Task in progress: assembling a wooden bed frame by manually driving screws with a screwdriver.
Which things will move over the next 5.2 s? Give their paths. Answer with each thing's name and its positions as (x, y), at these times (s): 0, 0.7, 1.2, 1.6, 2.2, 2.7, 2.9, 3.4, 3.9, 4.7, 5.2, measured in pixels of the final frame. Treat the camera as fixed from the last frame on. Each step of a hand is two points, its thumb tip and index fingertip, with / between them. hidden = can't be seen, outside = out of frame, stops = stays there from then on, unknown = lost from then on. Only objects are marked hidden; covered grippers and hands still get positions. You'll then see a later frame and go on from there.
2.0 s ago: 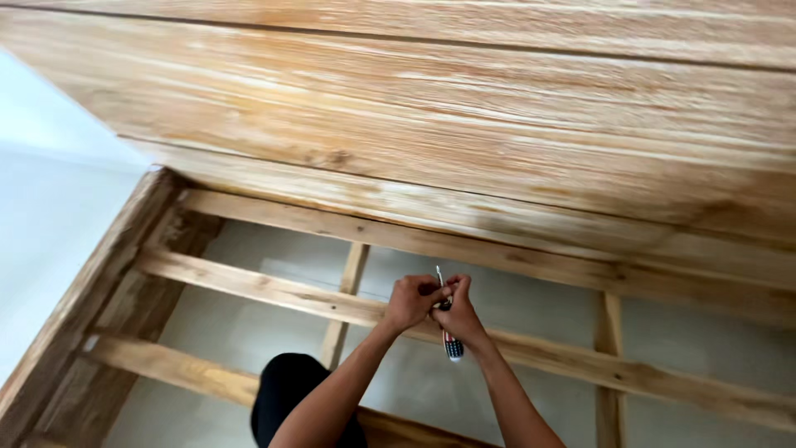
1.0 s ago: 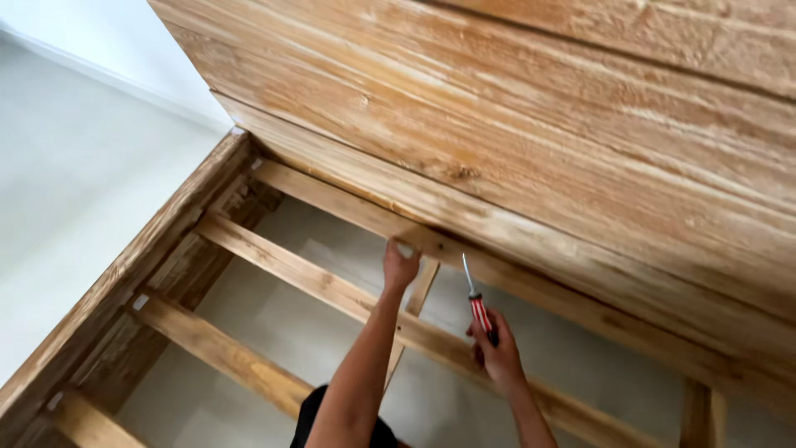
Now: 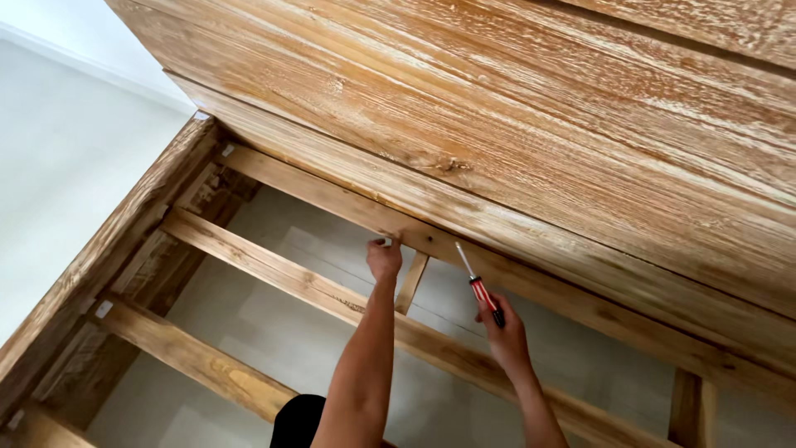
screwdriver with red, white and black flag-pattern handle: (480, 289) (457, 257) (451, 250) (447, 244) (446, 242) (436, 236) (440, 233) (437, 225) (439, 224) (443, 227) (433, 225)
left hand: (397, 233)/(383, 243) (458, 304)/(456, 260) (463, 298)/(449, 253) (466, 296)/(446, 248) (463, 296)/(445, 248) (436, 271)/(431, 243) (416, 245)/(421, 223) (429, 244)/(435, 219) (434, 238)/(440, 223) (429, 251)/(440, 230) (436, 238)/(430, 221)
right hand: (482, 302)/(478, 300) (458, 268)/(464, 258) (454, 259)/(461, 253) (454, 250)/(456, 249) (458, 249)/(458, 245) (439, 227)/(433, 220) (430, 244)/(445, 233) (424, 240)/(441, 215) (427, 238)/(443, 215) (433, 215)/(460, 231) (423, 213)/(453, 229)

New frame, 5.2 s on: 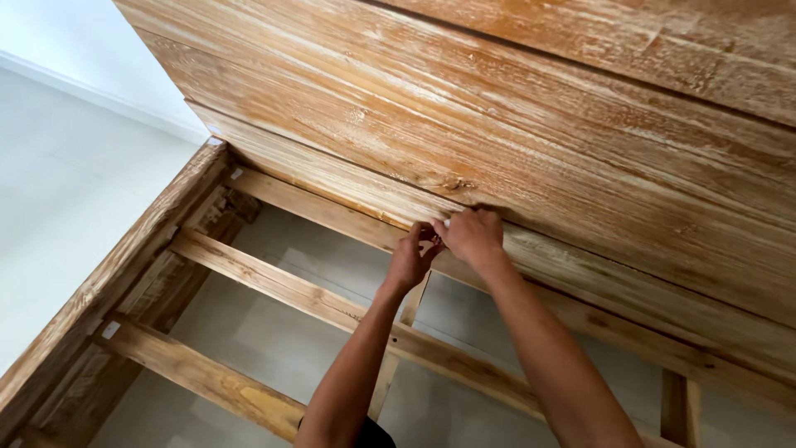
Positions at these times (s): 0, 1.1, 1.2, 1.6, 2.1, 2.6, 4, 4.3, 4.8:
left hand: (442, 247)/(436, 231) (441, 247)/(443, 239) (438, 246)/(440, 236) (439, 244)/(438, 225) (442, 242)/(438, 223) (443, 245)/(440, 234) (424, 279)/(406, 272) (421, 247)/(411, 270) (422, 247)/(419, 273)
right hand: (433, 222)/(459, 237) (438, 235)/(456, 242) (447, 244)/(444, 227) (446, 230)/(451, 226) (445, 230)/(442, 225) (433, 231)/(451, 231) (444, 230)/(442, 214) (442, 229)/(458, 218) (451, 243)/(450, 222)

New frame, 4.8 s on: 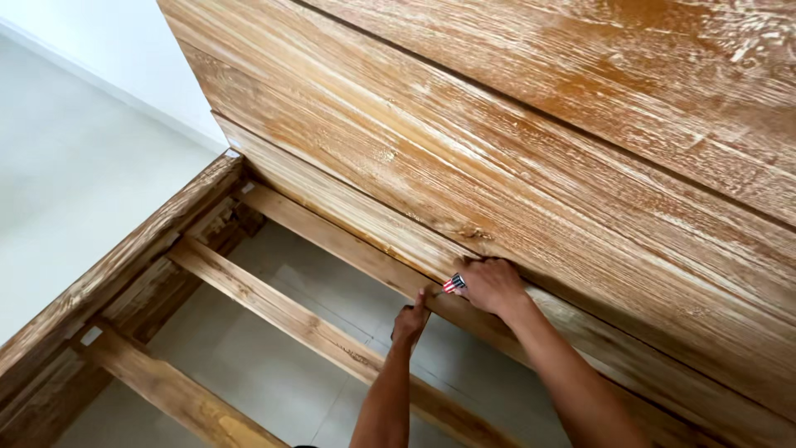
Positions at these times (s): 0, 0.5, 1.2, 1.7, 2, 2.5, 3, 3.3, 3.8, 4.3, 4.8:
left hand: (426, 287)/(417, 312) (426, 310)/(419, 294) (426, 311)/(421, 287) stops
right hand: (458, 290)/(458, 268) (450, 307)/(473, 279) (445, 278)/(466, 278) (444, 295)/(448, 276) (441, 282)/(461, 274) (448, 292)/(451, 270) (441, 279)/(464, 287) (446, 295)/(448, 274) (443, 281)/(468, 290) (445, 297)/(445, 279) (440, 284)/(460, 276)

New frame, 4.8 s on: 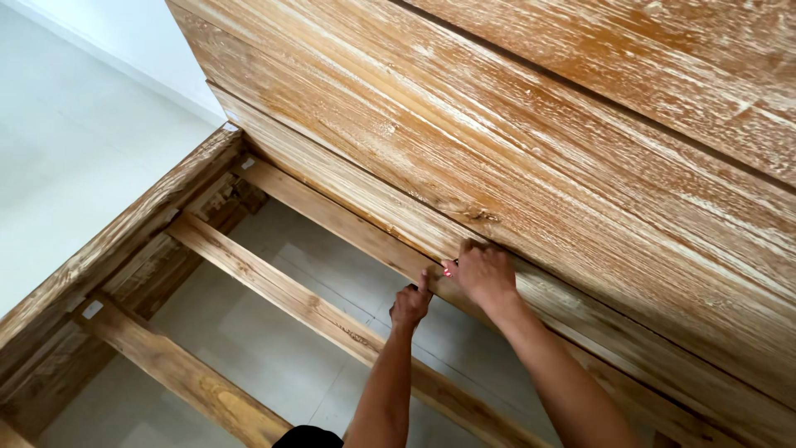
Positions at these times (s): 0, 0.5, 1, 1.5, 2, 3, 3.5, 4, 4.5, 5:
left hand: (430, 292)/(425, 266) (431, 293)/(426, 267) (431, 293)/(426, 268) (434, 289)/(423, 268) (433, 287)/(421, 268) (436, 292)/(428, 267) (432, 292)/(428, 267) (439, 271)/(421, 285) (432, 290)/(425, 264) (432, 289)/(427, 267)
right hand: (447, 264)/(468, 256) (458, 273)/(461, 253) (464, 284)/(465, 260) (440, 269)/(459, 260) (450, 278)/(450, 260) (453, 279)/(458, 255) (456, 266)/(468, 259) (437, 270)/(454, 264) (460, 279)/(462, 258) (443, 265)/(462, 259)

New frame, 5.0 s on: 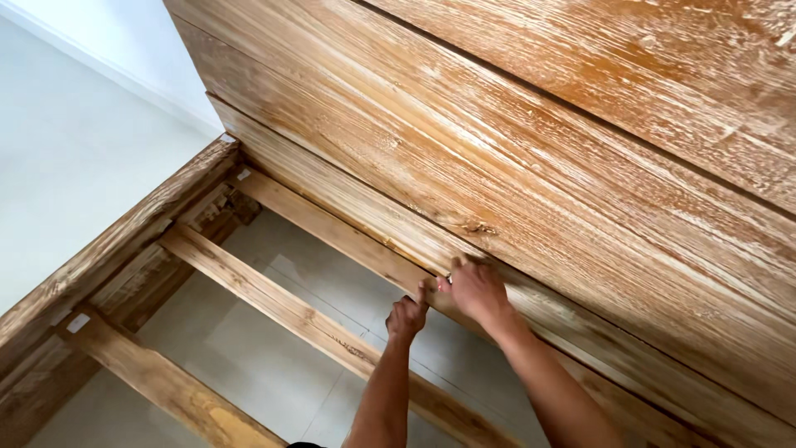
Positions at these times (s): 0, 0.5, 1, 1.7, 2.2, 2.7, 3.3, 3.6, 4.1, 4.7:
screwdriver with red, white and black flag-pattern handle: (445, 283) (446, 287) (441, 278) (449, 294) (449, 290) (455, 289) (503, 355) (511, 382) outside hidden
left hand: (425, 303)/(420, 281) (427, 294)/(412, 287) (426, 302)/(421, 280) (424, 305)/(421, 282) (427, 302)/(424, 281) (423, 307)/(421, 282) (437, 297)/(415, 291) (488, 368)/(492, 372) outside unknown
right hand: (437, 279)/(455, 274) (458, 296)/(449, 275) (428, 278)/(447, 260) (450, 301)/(457, 290) (461, 291)/(457, 285) (459, 290)/(476, 295) (516, 370)/(509, 375) (529, 398)/(507, 395) outside unknown

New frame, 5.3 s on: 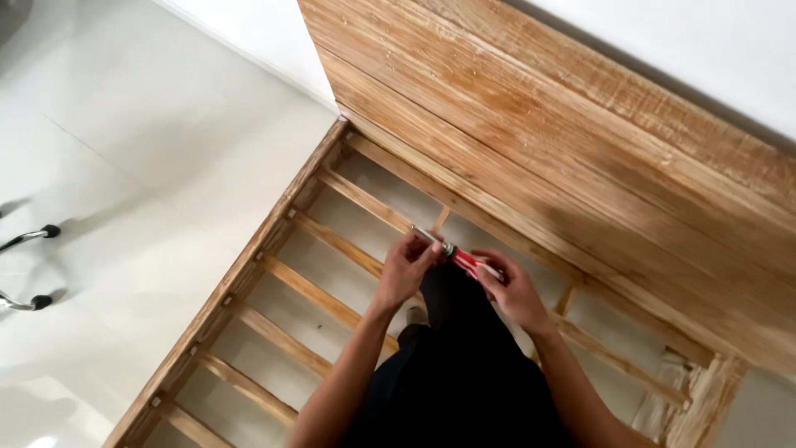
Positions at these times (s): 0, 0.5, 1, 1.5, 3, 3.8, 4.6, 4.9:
screwdriver with red, white and black flag-pattern handle: (460, 256) (474, 229) (471, 220) (472, 217) (464, 206) (456, 200) stops
left hand: (444, 245)/(441, 241) (461, 218)/(456, 214) (466, 217)/(460, 213) (470, 213)/(472, 212) (463, 205)/(467, 201) (437, 241)/(437, 236) (443, 226)/(438, 219) (445, 200)/(441, 210)
right hand: (475, 268)/(471, 253) (492, 231)/(484, 224) (477, 232)/(479, 220) (477, 226)/(474, 212) (472, 212)/(465, 207) (463, 196)/(454, 201) stops

